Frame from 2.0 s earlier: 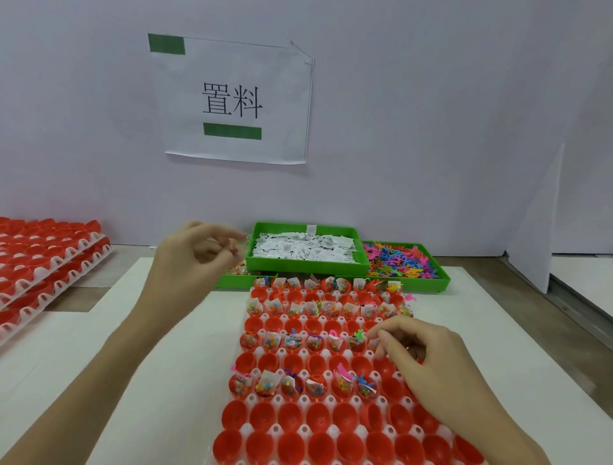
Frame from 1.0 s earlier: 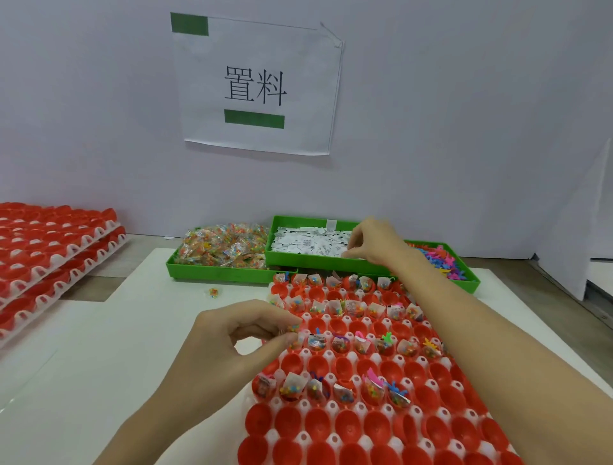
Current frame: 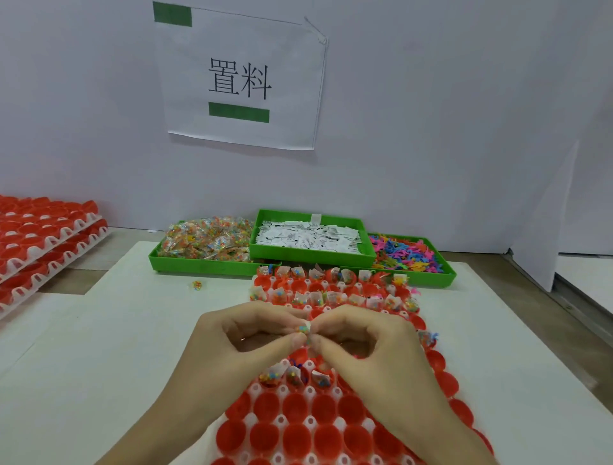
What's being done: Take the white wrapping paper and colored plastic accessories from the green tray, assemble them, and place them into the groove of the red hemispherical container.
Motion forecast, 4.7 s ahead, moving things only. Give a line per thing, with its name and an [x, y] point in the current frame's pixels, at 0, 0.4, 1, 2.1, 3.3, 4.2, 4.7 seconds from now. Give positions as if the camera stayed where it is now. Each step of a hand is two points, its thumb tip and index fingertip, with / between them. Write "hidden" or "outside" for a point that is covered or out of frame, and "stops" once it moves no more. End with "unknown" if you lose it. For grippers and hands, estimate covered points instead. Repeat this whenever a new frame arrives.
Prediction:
clear packet of colored beads: [303, 329] [300, 335] [290, 330] [285, 326] [377, 354] [402, 372] [403, 375]
white paper slip: [306, 328] [305, 338] [295, 331] [290, 327] [385, 358] hidden hidden
left hand: [300, 342]/[301, 326] [304, 346]/[303, 330] [294, 341]/[293, 328] [288, 336]/[286, 321] [381, 361]/[382, 351] [411, 378]/[401, 368] [401, 372]/[407, 365]
right hand: [312, 340]/[306, 335] [333, 331]/[320, 333] [409, 247]/[406, 244] [406, 248]/[405, 248] [414, 343]/[398, 324] [402, 377]/[401, 364] [412, 369]/[402, 359]

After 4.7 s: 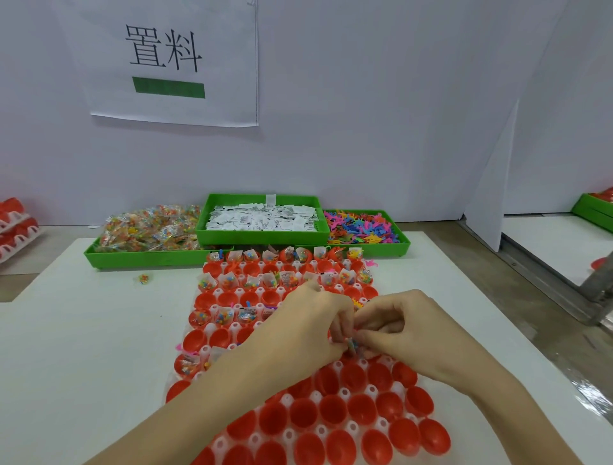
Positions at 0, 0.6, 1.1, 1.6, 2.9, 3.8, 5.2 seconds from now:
clear packet of colored beads: hidden hidden hidden hidden hidden [204, 287] [261, 329]
left hand: [348, 342]/[353, 334] [349, 345]/[348, 341] [348, 340]/[349, 339] [341, 324]/[344, 324] [152, 235]/[162, 224] [198, 292]/[203, 281] [260, 332]/[258, 316]
right hand: [359, 337]/[348, 329] [364, 326]/[349, 325] [364, 347]/[348, 346] [366, 314]/[354, 327] [361, 295]/[346, 301] [294, 220]/[294, 217] [273, 324]/[261, 324]

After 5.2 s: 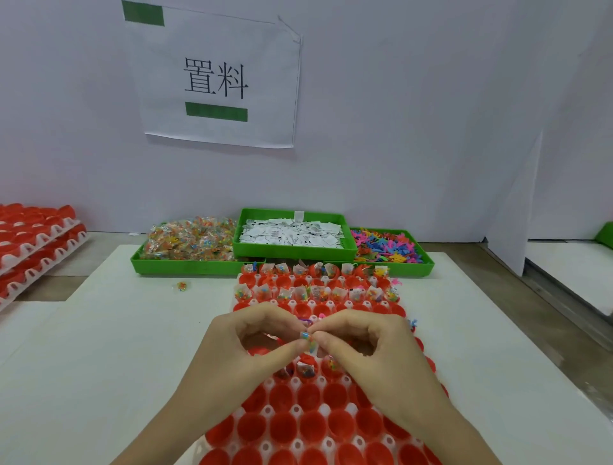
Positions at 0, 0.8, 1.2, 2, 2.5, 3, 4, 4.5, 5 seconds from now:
clear packet of colored beads: [306, 339] [284, 320] [281, 318] [310, 337] [359, 341] [412, 346] hidden hidden [401, 364]
white paper slip: [310, 341] [288, 322] [284, 320] [314, 338] hidden hidden hidden hidden hidden
blue plastic accessory: hidden hidden hidden [340, 304] [358, 334] [415, 339] hidden hidden [407, 358]
left hand: [306, 343]/[304, 327] [285, 331]/[285, 312] [283, 326]/[281, 310] [309, 343]/[309, 325] [362, 347]/[353, 337] [419, 353]/[409, 339] [400, 350]/[410, 355] [399, 346]/[395, 357] [369, 297]/[368, 307]
right hand: [317, 336]/[307, 334] [389, 245]/[390, 244] [384, 252]/[394, 254] [340, 314]/[339, 302] [364, 339]/[363, 331] [418, 351]/[416, 334] [408, 368]/[406, 362] [411, 359]/[407, 357] [423, 308]/[419, 321]

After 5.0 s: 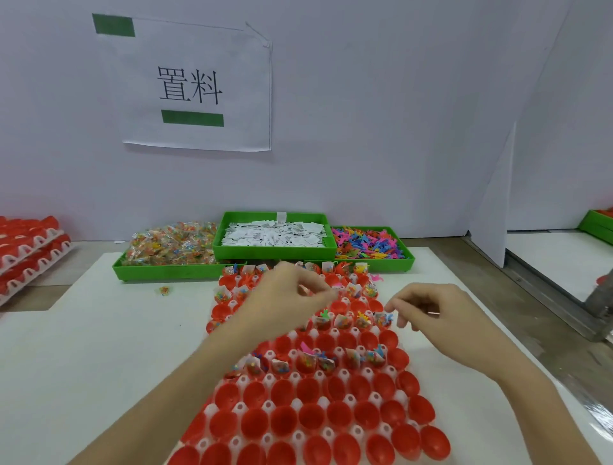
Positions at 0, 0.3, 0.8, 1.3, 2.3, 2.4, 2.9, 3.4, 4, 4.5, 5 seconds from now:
clear packet of colored beads: hidden hidden hidden hidden [237, 310] [236, 305] [232, 303] [253, 307] [270, 326] [267, 332] [257, 329]
white paper slip: hidden hidden hidden hidden hidden hidden hidden [293, 275] [273, 323] [271, 330] [258, 331]
left hand: [339, 293]/[339, 303] [187, 247]/[188, 237] [166, 259]/[172, 264] [195, 249]/[191, 251] [228, 302]/[237, 292] [228, 299]/[233, 290] [228, 301]/[227, 283] [246, 313]/[240, 309] [263, 329]/[263, 320] [265, 332]/[266, 317] [255, 328]/[255, 322]
right hand: [393, 302]/[389, 314] [377, 296]/[370, 307] [364, 304]/[360, 318] [364, 304]/[360, 318] [317, 238]/[311, 237] [309, 231]/[311, 236] [307, 231]/[309, 234] [289, 274]/[288, 271] [277, 321]/[272, 319] [282, 314]/[274, 318] [371, 240]/[363, 240]

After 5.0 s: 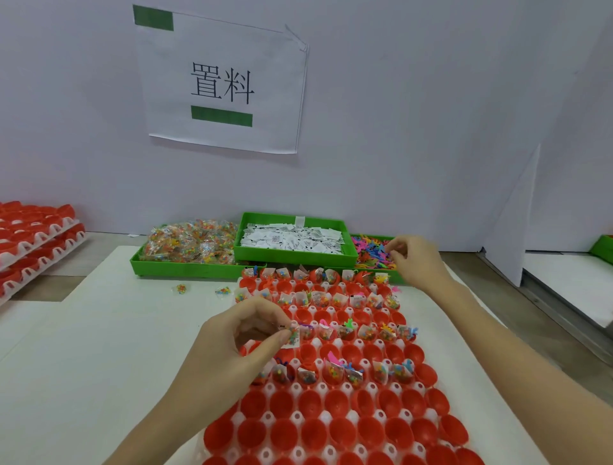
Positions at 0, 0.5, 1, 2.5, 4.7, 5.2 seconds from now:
clear packet of colored beads: [290, 336] [286, 329] [286, 331] [294, 332] hidden [426, 374]
pink plastic accessory: hidden hidden [389, 243] [371, 250] hidden [426, 359]
right hand: [394, 250]/[385, 250] [388, 260]/[389, 256] [395, 244]/[395, 247] [378, 245]/[369, 249] [431, 378]/[427, 376] [430, 373]/[429, 371]

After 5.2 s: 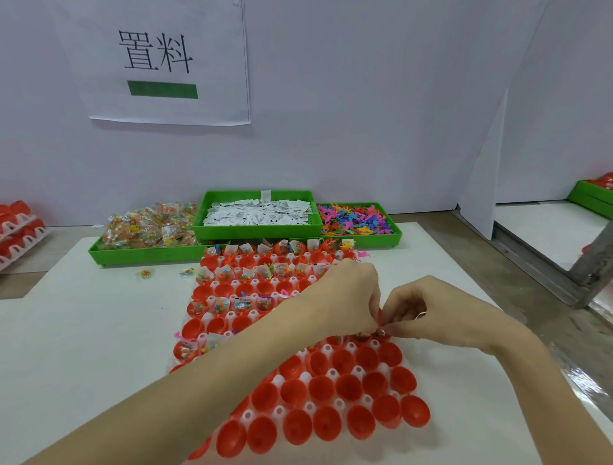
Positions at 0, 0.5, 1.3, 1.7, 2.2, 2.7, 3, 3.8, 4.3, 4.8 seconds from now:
clear packet of yellow beads: hidden hidden [168, 228] [191, 271] [194, 277] [191, 274] [197, 276] [233, 307] [222, 300] [215, 291]
white paper slip: hidden hidden hidden hidden hidden [282, 214] [277, 202] [239, 300] [223, 297] [216, 288]
right hand: [384, 330]/[382, 328] [397, 277]/[389, 291] [383, 269]/[372, 282] [352, 265]/[339, 263] [273, 210]/[271, 204] [280, 214]/[283, 215] [277, 195]/[282, 196] [254, 305]/[240, 305] [372, 219]/[365, 206] [371, 223]/[366, 213]

